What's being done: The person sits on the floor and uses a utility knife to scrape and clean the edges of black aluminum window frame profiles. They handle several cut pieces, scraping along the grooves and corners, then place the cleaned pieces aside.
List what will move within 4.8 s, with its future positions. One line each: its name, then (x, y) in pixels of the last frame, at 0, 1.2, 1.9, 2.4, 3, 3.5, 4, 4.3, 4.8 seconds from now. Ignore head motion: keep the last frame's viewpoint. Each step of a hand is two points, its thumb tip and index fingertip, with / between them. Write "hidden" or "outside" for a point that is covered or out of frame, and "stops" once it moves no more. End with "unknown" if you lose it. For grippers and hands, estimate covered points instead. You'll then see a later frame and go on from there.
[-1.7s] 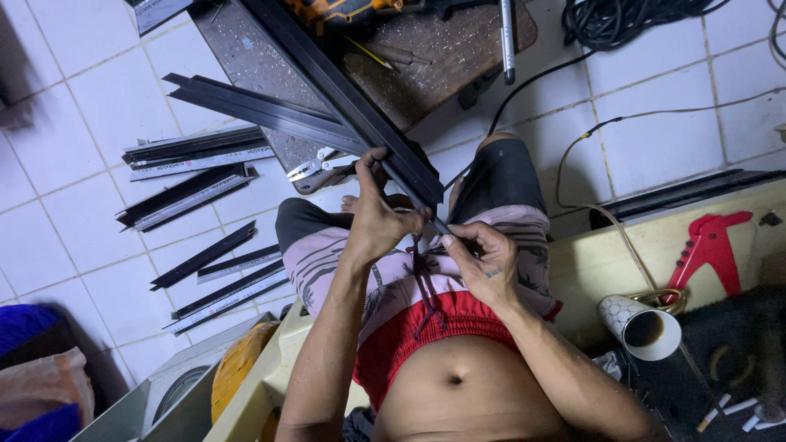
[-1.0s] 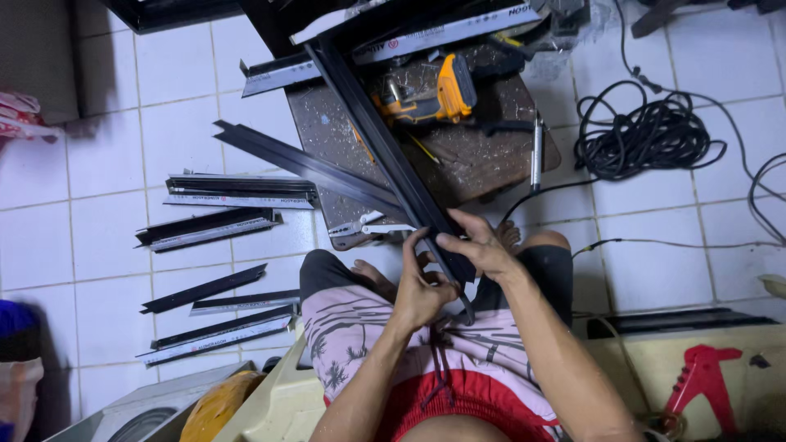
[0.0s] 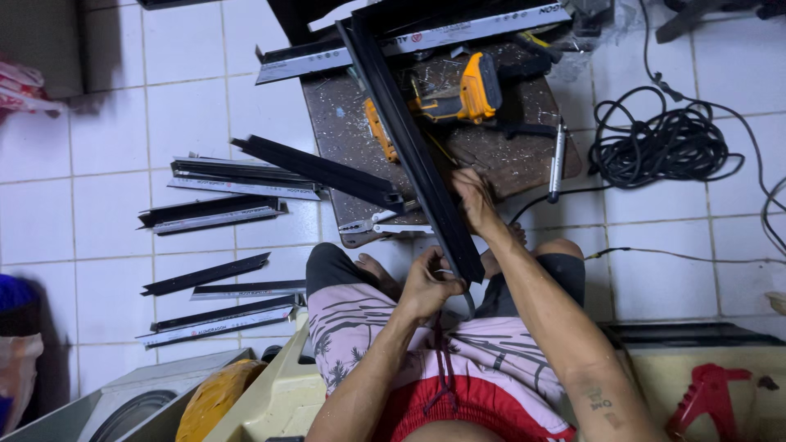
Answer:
L-shaped black aluminum frame: (405, 141) (404, 144) (415, 146) (418, 150) (418, 150) (417, 146) (418, 147) (420, 149) (420, 133)
silver utility knife: (558, 160) (559, 161) (478, 312) (479, 306) (482, 303) (481, 299) (480, 302) (465, 304) (506, 273)
straight black aluminum profile: (319, 171) (357, 226) stops
left hand: (462, 287)/(457, 257) (463, 280)/(456, 258) (447, 267)/(447, 246) (448, 265)/(446, 244) (448, 262)/(444, 244) (449, 260)/(446, 241) (454, 260)/(450, 244) (457, 260)/(449, 248) (456, 258)/(456, 241)
right hand: (455, 188)/(445, 174) (547, 173)/(569, 155) (463, 344)/(476, 308) (463, 335)/(470, 296) (467, 329)/(471, 291) (467, 324)/(472, 287) (465, 328)/(473, 288) (453, 330)/(461, 292) (464, 284)/(473, 282)

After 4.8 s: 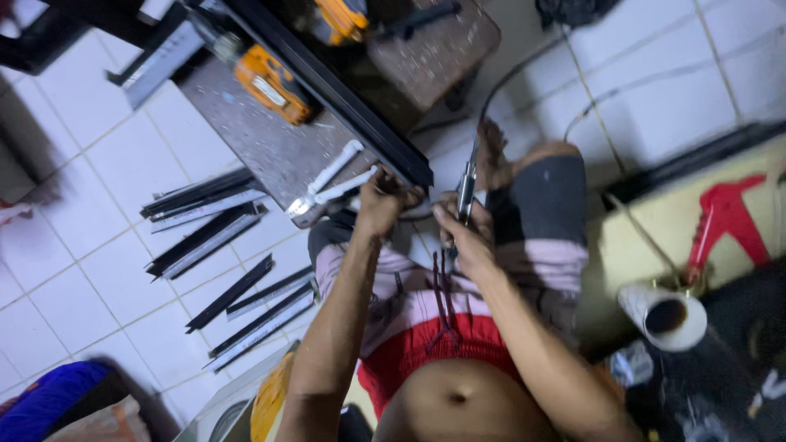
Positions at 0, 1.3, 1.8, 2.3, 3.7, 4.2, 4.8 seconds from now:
L-shaped black aluminum frame: (322, 83) (232, 180) (223, 233) (235, 187) (304, 149) (340, 178) (345, 183)
silver utility knife: (467, 194) (460, 43) stops
left hand: (419, 197)/(413, 179) (326, 249)/(301, 239) unknown
right hand: (439, 219)/(450, 213) (459, 83)/(460, 88) (386, 89)/(389, 94) (367, 79)/(371, 84) (513, 204)/(509, 137) (459, 229)/(461, 192) (448, 209)/(444, 182)

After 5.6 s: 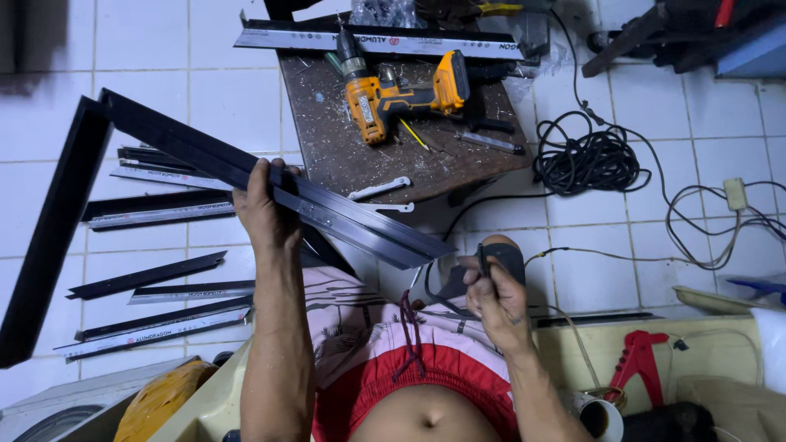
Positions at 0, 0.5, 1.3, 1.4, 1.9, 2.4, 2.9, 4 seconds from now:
L-shaped black aluminum frame: (264, 178) (260, 184) (254, 183) (253, 183) (250, 183) (263, 189) (286, 231) (291, 249)
black rubber seal strip: (481, 264) (464, 270) (466, 279) (465, 279) (468, 277) (452, 292) (421, 249) (348, 237)
left hand: (260, 162)/(260, 165) (247, 166)/(247, 165) (251, 169)/(250, 172) (250, 169)/(249, 173) (251, 168)/(248, 170) (271, 177)/(263, 177) (283, 213)/(284, 214) (281, 236)/(283, 249)
right hand: (476, 278)/(462, 266) (471, 284)/(467, 262) (466, 289)/(472, 283) (467, 289)/(474, 285) (476, 290)/(480, 282) (467, 289)/(472, 283) (427, 257)/(423, 252) (351, 246)/(354, 241)

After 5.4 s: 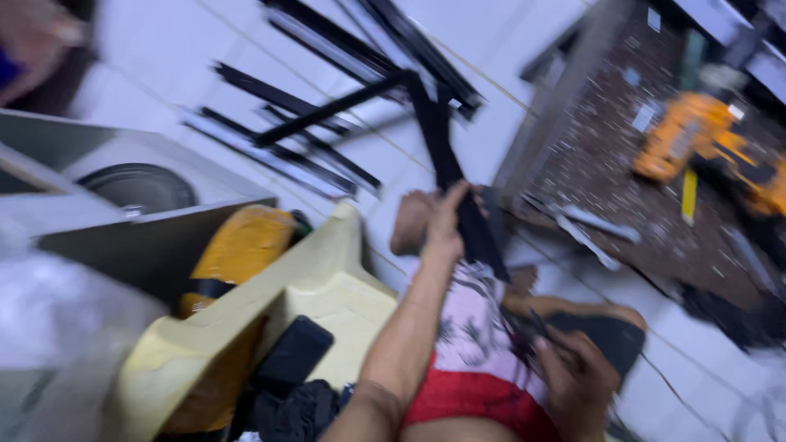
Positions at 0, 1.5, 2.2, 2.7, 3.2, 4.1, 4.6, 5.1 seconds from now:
L-shaped black aluminum frame: (448, 172) (457, 137) (524, 116) (606, 135) (688, 187) (760, 241) (736, 239) (733, 228)
black rubber seal strip: (540, 328) (575, 313) (629, 352) (658, 390) (707, 439) outside outside (731, 434)
left hand: (470, 183)/(467, 183) (508, 168)/(440, 130) (581, 172)/(481, 106) (681, 212)/(551, 96) (770, 266)/(628, 124) outside/(686, 134) outside/(678, 115) outside/(654, 118)
right hand: (541, 343)/(548, 330) (578, 328)/(585, 316) (622, 358)/(639, 353) (652, 395)/(671, 393) (690, 420)/(712, 420) outside outside outside/(748, 441)

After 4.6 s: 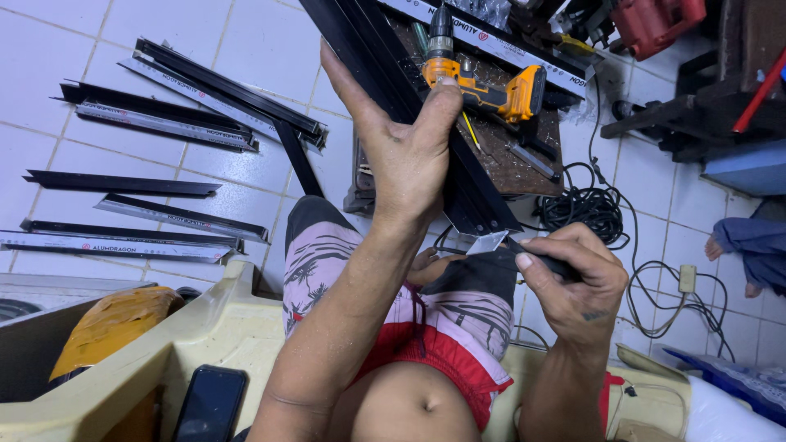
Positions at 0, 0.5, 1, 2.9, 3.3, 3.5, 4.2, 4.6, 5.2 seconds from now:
L-shaped black aluminum frame: (403, 92) (394, 85) (382, 86) hidden hidden (344, 184) (295, 159) (300, 167) (296, 171)
black rubber seal strip: (523, 250) (520, 240) (519, 242) (427, 220) (419, 221) (418, 235) (397, 229) (415, 257) (395, 241)
left hand: (448, 89)/(331, 35) (445, 86)/(318, 40) (434, 90)/(313, 50) unknown
right hand: (521, 257)/(530, 239) (523, 244)/(530, 238) (521, 249)/(525, 244) (426, 206)/(441, 208) (421, 226)/(435, 220) (430, 249)/(435, 244) (405, 240)/(411, 238) (434, 272)/(431, 277) (406, 249)/(410, 245)

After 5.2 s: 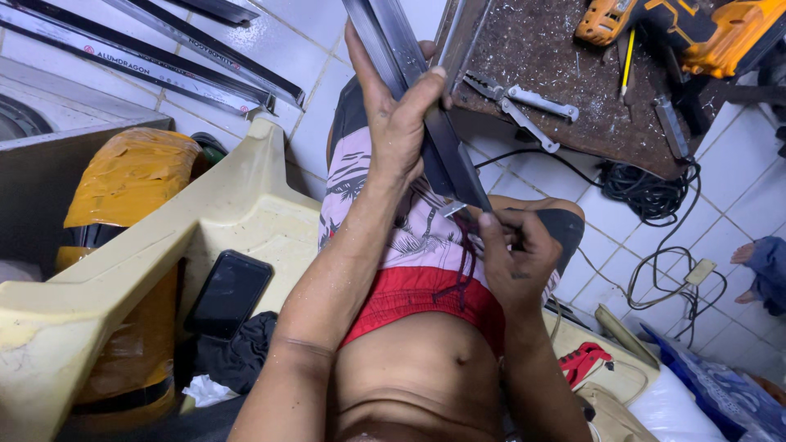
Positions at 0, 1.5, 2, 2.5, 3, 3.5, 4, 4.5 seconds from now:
L-shaped black aluminum frame: (399, 68) outside outside (365, 33) (367, 32) (372, 7) (371, 43) (359, 42)
black rubber seal strip: (479, 203) (487, 214) (489, 213) (498, 219) (489, 216) (489, 208) (484, 233) (492, 230)
left hand: (437, 78)/(349, 16) (428, 82)/(356, 20) (424, 82)/(356, 26) (421, 75)/(348, 27) (430, 76)/(345, 30) (436, 72)/(365, 22) (425, 83)/(356, 33) (417, 81)/(346, 33)
right hand: (488, 218)/(495, 216) (501, 238)/(501, 242) (504, 236)/(504, 236) (503, 234)/(514, 234) (492, 226)/(502, 222) (497, 222)/(503, 212) (483, 247)/(498, 229) (508, 248)/(513, 239)

